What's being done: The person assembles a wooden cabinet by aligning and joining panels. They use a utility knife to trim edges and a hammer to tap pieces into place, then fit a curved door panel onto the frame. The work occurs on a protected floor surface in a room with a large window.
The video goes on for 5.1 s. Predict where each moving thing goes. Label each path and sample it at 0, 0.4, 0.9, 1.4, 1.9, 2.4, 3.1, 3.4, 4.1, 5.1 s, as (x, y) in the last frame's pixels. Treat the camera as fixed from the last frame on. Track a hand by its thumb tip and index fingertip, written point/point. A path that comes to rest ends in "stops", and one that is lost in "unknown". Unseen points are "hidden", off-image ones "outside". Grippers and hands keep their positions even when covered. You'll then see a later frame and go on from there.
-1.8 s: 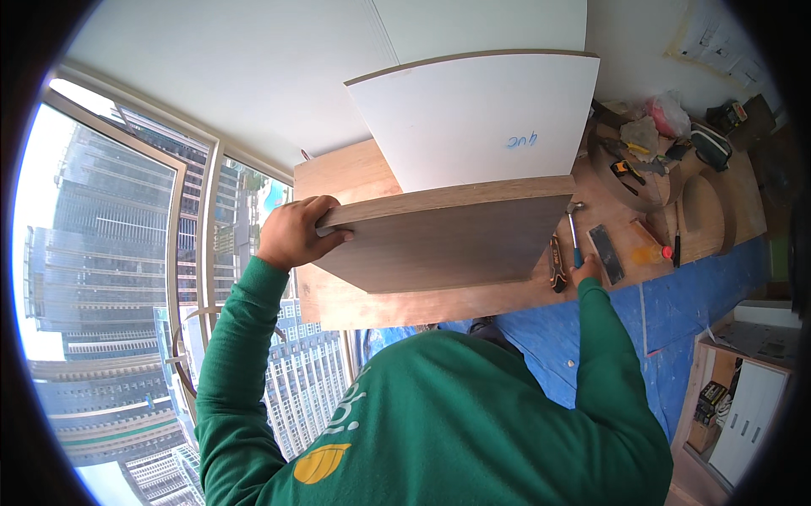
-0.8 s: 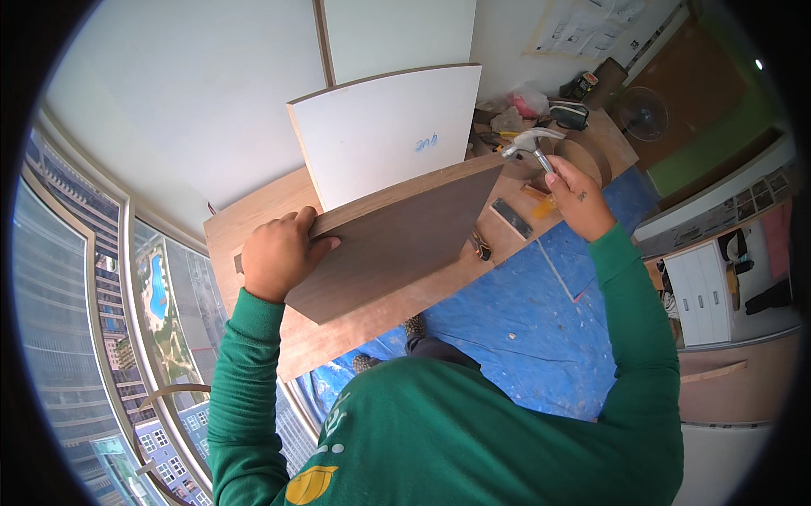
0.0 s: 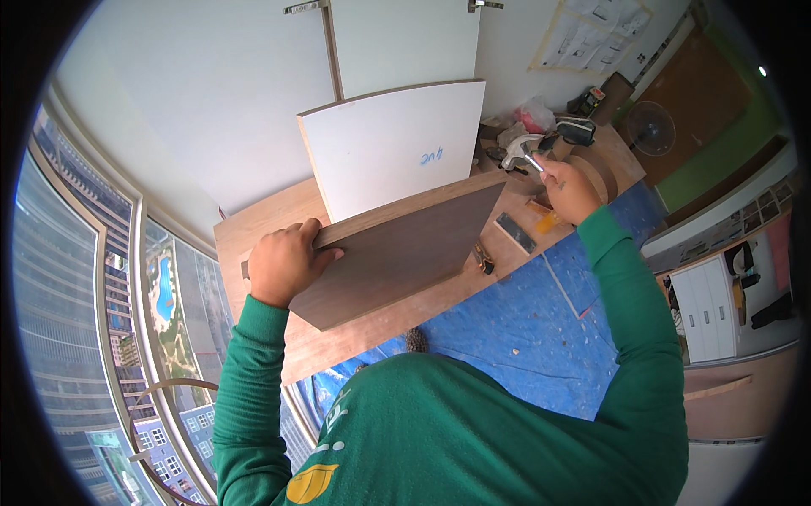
brown wood-grain panel: (390, 250) (392, 252) (393, 256) (395, 258) (395, 259) (391, 265) (371, 268) (370, 268) (362, 268) (345, 270)
claw hammer with blue handle: (535, 164) (540, 164) (551, 168) (536, 184) (520, 186) (500, 192) (451, 195) (431, 201) (419, 194) (380, 204)
left hand: (337, 253)/(310, 239) (337, 254)/(312, 238) (338, 257)/(312, 240) (340, 258)/(312, 244) (339, 260)/(314, 242) (343, 258)/(316, 240) (343, 244)/(323, 234) (346, 245)/(325, 233) (337, 250)/(336, 224) (291, 240)/(284, 241)
right hand: (543, 174)/(534, 156) (548, 178)/(540, 158) (556, 180)/(550, 161) (541, 186)/(537, 178) (529, 195)/(523, 183) (506, 200)/(500, 187) (460, 208)/(451, 190) (442, 213)/(431, 191) (424, 210)/(421, 195) (385, 213)/(382, 197)

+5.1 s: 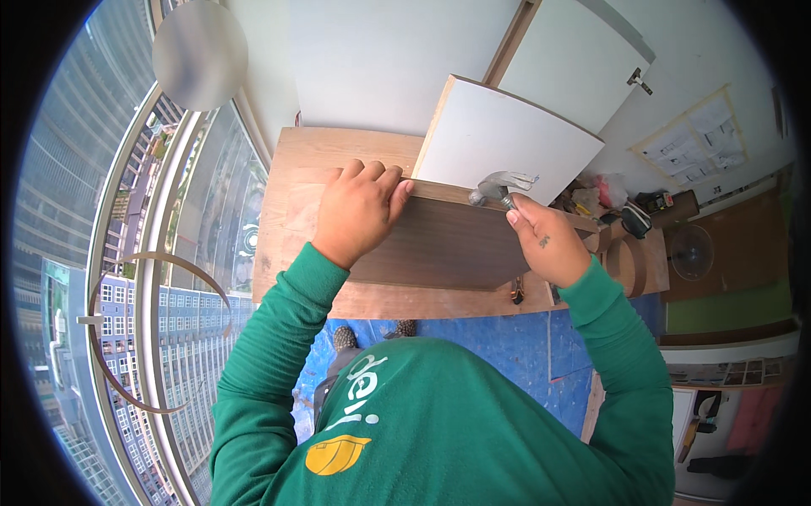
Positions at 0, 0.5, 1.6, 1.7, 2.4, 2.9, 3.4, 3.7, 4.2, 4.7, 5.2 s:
brown wood-grain panel: (444, 240) (436, 241) (436, 244) (436, 244) (429, 243) (432, 244) (430, 241) (428, 239) (421, 247) (418, 249) (412, 253)
claw hammer with blue handle: (508, 201) (507, 197) (553, 208) (548, 214) (498, 199) (536, 215) (525, 213) (503, 206) (445, 191) (462, 193) (410, 193)
left hand: (406, 185)/(395, 181) (408, 187)/(398, 179) (347, 189)/(360, 197) (343, 191)/(360, 198) (338, 194)/(364, 192) (390, 216)/(366, 188) (403, 219)/(360, 182) (403, 217)/(364, 183) (409, 224)/(373, 193) stops
right hand: (513, 212)/(509, 196) (509, 210)/(507, 193) (525, 208)/(527, 203) (524, 211)/(526, 208) (471, 201)/(476, 199) (512, 215)/(514, 213) (497, 219)/(507, 217) (471, 212)/(491, 212) (412, 201)/(423, 200) (428, 205)/(444, 202) (380, 209)/(396, 204)

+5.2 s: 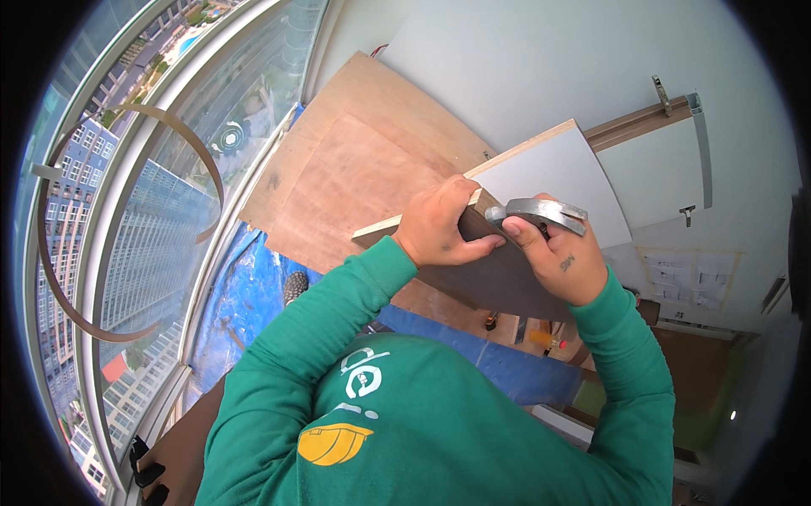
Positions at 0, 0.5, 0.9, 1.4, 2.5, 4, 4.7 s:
brown wood-grain panel: (487, 268) (479, 268) (486, 263) (490, 260) (475, 261) (453, 266) (501, 242)
claw hammer with blue handle: (542, 225) (539, 205) (562, 219) (585, 258) (520, 325) (536, 300) (536, 300)
left hand: (494, 239)/(481, 191) (499, 236)/(484, 188) (497, 237)/(485, 186) (492, 235)/(481, 187) (417, 153)/(409, 127) (387, 227)/(391, 183) (395, 203)/(362, 179)
right hand: (509, 223)/(514, 222) (509, 198)/(513, 200) (535, 207)/(532, 212) (561, 242)/(554, 248) (502, 320)/(502, 322) (491, 319)/(487, 305) (566, 296)/(566, 275)

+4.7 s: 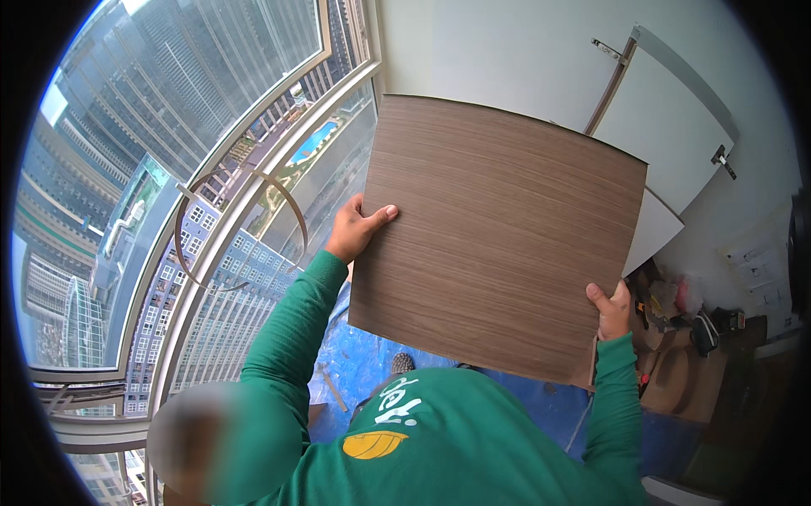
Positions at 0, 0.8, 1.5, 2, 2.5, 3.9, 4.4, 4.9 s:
brown wood-grain panel: (494, 234) (433, 322) (454, 306) (460, 301) (468, 289) (492, 283) (485, 286) (513, 275)
black and orange utility knife: (567, 333) (567, 333) (567, 333) (567, 333) (567, 333) (567, 333) (584, 327) (587, 314)
left hand: (395, 209)/(383, 204) (358, 263)/(346, 262) (384, 250)/(377, 249) (390, 367)/(411, 375) outside (461, 191)/(438, 196) (445, 198)/(427, 208) (494, 205)/(467, 205)
right hand: (590, 285)/(597, 269) (532, 337)/(545, 323) (531, 332)/(535, 328) (538, 319)/(539, 318) (552, 311)/(550, 321) (579, 367)/(596, 360) (562, 340)/(575, 337) (562, 338)/(566, 333)

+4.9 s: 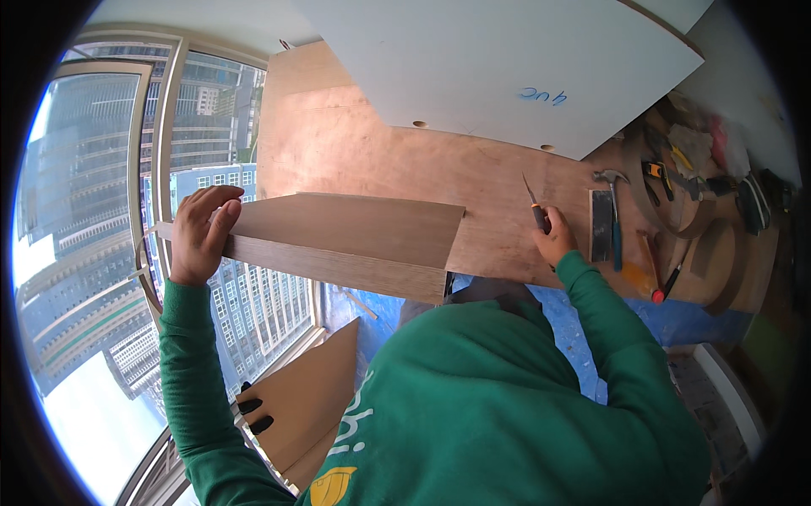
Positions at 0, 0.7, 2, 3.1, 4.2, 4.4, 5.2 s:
brown wood-grain panel: (342, 238) (342, 241) (341, 244) (338, 244) (322, 248) stops
black and orange utility knife: (540, 218) (478, 193) (438, 195) (481, 192) (371, 196) (369, 197) (409, 199)
left hand: (236, 200)/(237, 196) (235, 205)/(232, 194) (232, 213)/(231, 202) stops
right hand: (536, 228)/(543, 217) (499, 222)/(492, 213) (469, 213)/(464, 209) (523, 217)/(512, 209) (398, 201)/(405, 206) (397, 201)/(405, 206) (453, 208)/(460, 211)

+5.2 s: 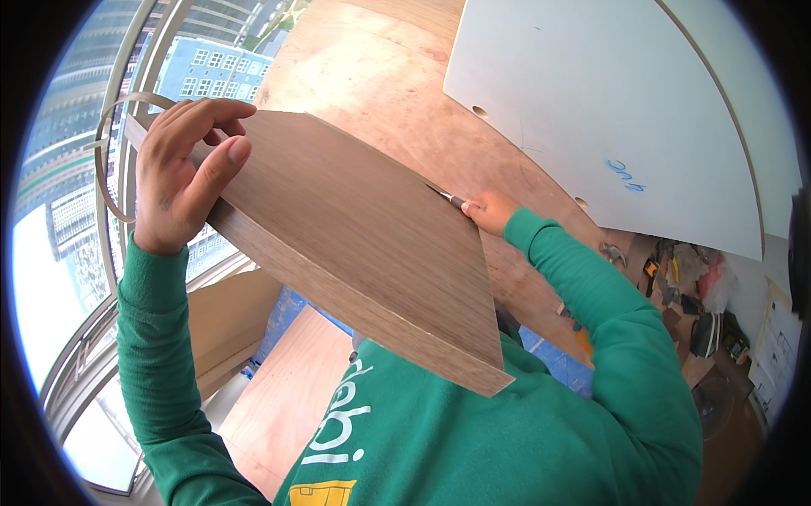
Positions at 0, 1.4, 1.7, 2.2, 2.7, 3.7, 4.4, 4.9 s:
brown wood-grain panel: (348, 230) (360, 244) (361, 235) (358, 233) (357, 232) (344, 221) (345, 225) (356, 233)
black and orange utility knife: (457, 202) (448, 203) (438, 194) (469, 217) (506, 245) (380, 155) (434, 190) (497, 235)
left hand: (246, 146)/(240, 115) (249, 141)/(242, 115) (253, 130)/(243, 108) (248, 123)/(240, 109) (253, 118)/(243, 110) (257, 124)/(247, 110) (258, 118)/(245, 108) (255, 115)/(244, 105)
right hand: (465, 207)/(467, 211) (457, 209)/(457, 212) (444, 197)/(445, 201) (477, 220)/(479, 224) (510, 250)/(512, 253) (385, 154)/(396, 166) (439, 193)/(452, 205) (500, 240)/(508, 250)

